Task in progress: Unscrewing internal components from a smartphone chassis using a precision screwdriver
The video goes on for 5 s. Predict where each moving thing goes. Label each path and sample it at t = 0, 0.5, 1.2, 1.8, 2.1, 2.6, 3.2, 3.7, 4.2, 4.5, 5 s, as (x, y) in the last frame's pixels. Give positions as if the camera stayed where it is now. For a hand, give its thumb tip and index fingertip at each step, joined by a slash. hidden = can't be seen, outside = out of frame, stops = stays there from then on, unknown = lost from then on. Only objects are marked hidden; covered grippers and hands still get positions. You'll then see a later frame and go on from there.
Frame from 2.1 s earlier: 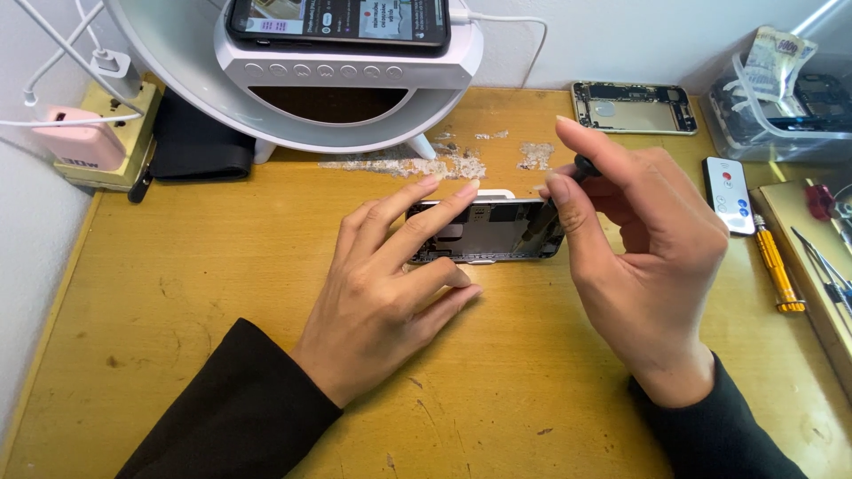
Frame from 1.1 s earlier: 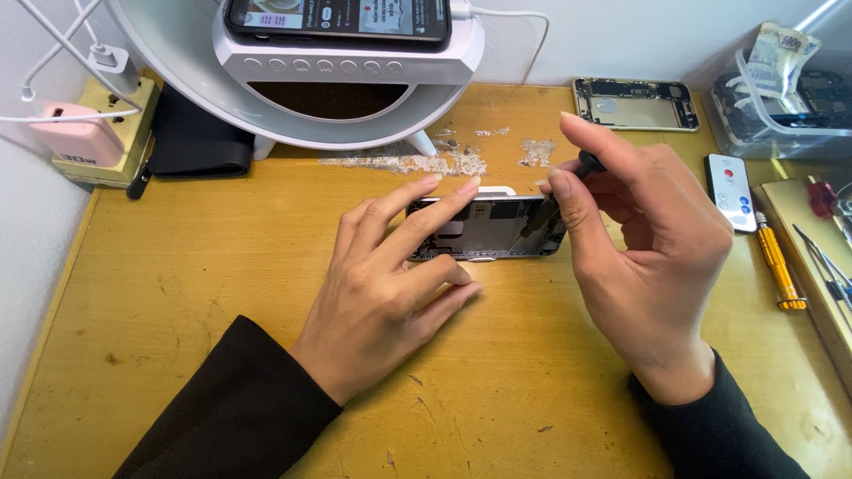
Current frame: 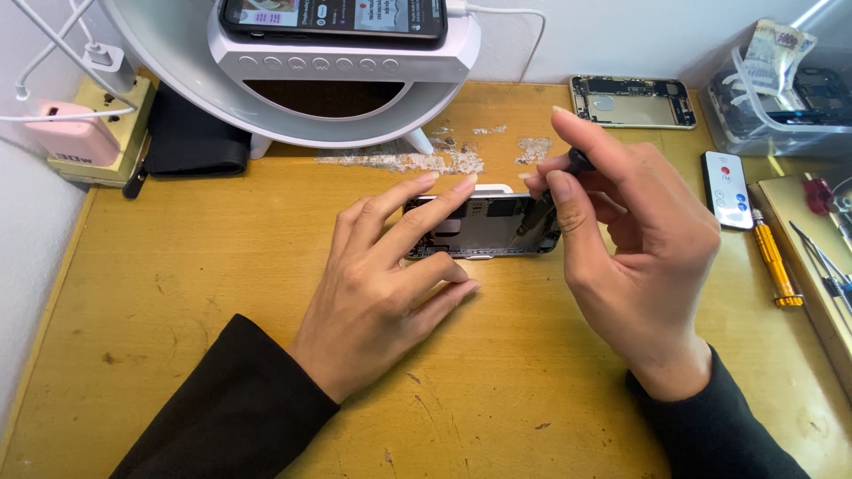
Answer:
black precision screwdriver: (543, 204) (543, 202) (542, 203) (543, 206) (543, 205) (545, 210) (537, 214) (538, 209) (540, 208) (535, 204) (516, 198)
left hand: (478, 282)/(442, 285) (479, 286)/(445, 288) (481, 282)/(449, 285) (478, 282)/(446, 285) (478, 282)/(449, 285) (480, 280)/(441, 287) (473, 266)/(461, 270) (475, 272)/(444, 283) (468, 264)/(446, 277) stops
right hand: (556, 170)/(561, 121) (557, 169)/(563, 123) (562, 173)/(561, 121) (547, 180)/(565, 121) (536, 190)/(560, 128) (539, 190)/(592, 114) (527, 200)/(584, 123) (534, 189)/(575, 120) (533, 188)/(572, 118) (524, 181)/(562, 112) (505, 149)/(515, 101)

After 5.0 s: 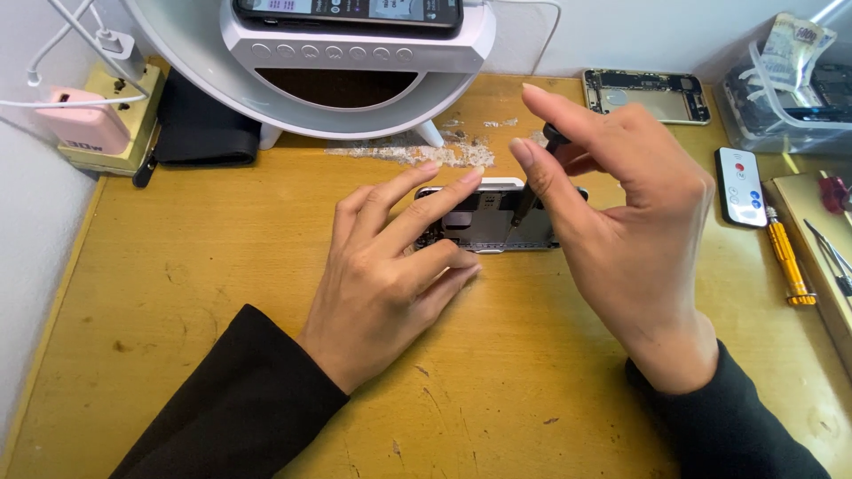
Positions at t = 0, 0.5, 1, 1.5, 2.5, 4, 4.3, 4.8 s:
right hand: (521, 140)/(533, 91) (513, 151)/(524, 97) (519, 154)/(524, 107) (533, 156)/(529, 100) (519, 174)/(523, 112) (529, 174)/(566, 104) (527, 176)/(555, 110) (519, 167)/(542, 106)

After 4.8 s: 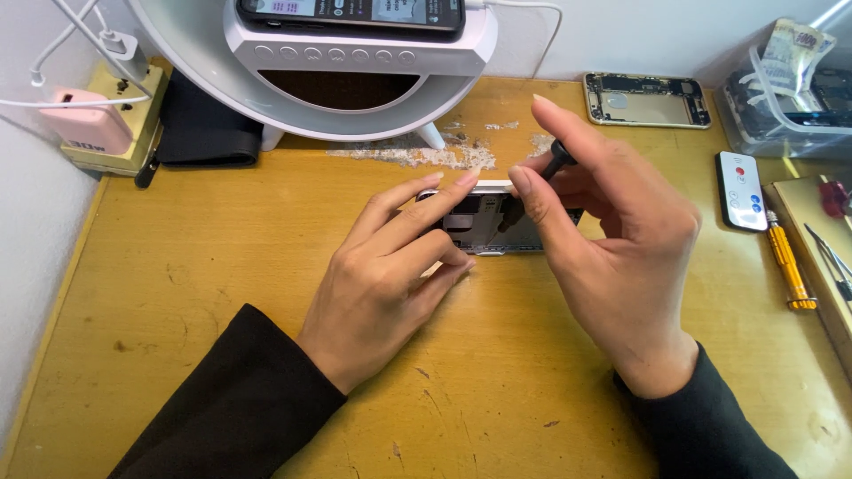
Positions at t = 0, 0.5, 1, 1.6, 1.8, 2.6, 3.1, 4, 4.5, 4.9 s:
black precision screwdriver: (524, 201) (509, 190) (506, 195) (498, 196) (499, 199) (526, 202) (533, 194) (518, 200) (510, 200) (489, 195)
left hand: (468, 256)/(449, 270) (467, 251)/(448, 270) (472, 256)/(454, 262) (469, 270)/(456, 276) (470, 272)/(455, 280) (471, 277)/(449, 275) (454, 260)/(450, 254) (430, 226)/(414, 233) stops
right hand: (521, 170)/(544, 109) (478, 163)/(487, 107) (483, 153)/(495, 107) (496, 159)/(501, 110) (493, 159)/(504, 115) (533, 155)/(582, 103) (544, 149)/(596, 101) (525, 158)/(561, 112) (511, 157)/(543, 111) (496, 163)/(495, 103)

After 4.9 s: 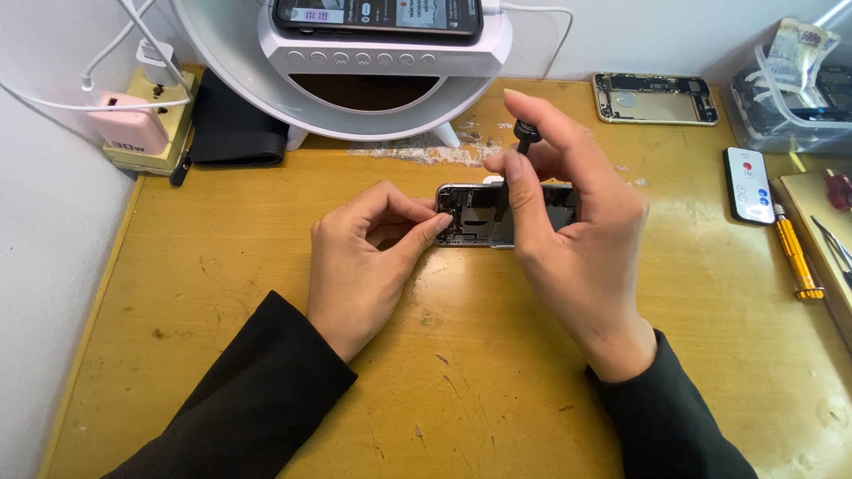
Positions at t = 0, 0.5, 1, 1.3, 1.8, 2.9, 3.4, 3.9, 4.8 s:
black precision screwdriver: (509, 186) (514, 185) (513, 190) (511, 188) (511, 192) (524, 185) (521, 188) (669, 154) (709, 191)
left hand: (448, 221)/(433, 227) (446, 221)/(432, 226) (449, 222)/(432, 228) (450, 222)/(433, 229) (456, 223)/(444, 226) (473, 258)/(460, 253) (473, 255)/(461, 250) (480, 235)/(467, 235) (627, 273)/(581, 281)
right hand: (515, 156)/(514, 100) (523, 153)/(521, 106) (501, 153)/(522, 113) (529, 150)/(520, 107) (505, 157)/(521, 115) (528, 148)/(570, 99) (524, 151)/(564, 105) (690, 104)/(750, 68) (756, 150)/(773, 127)

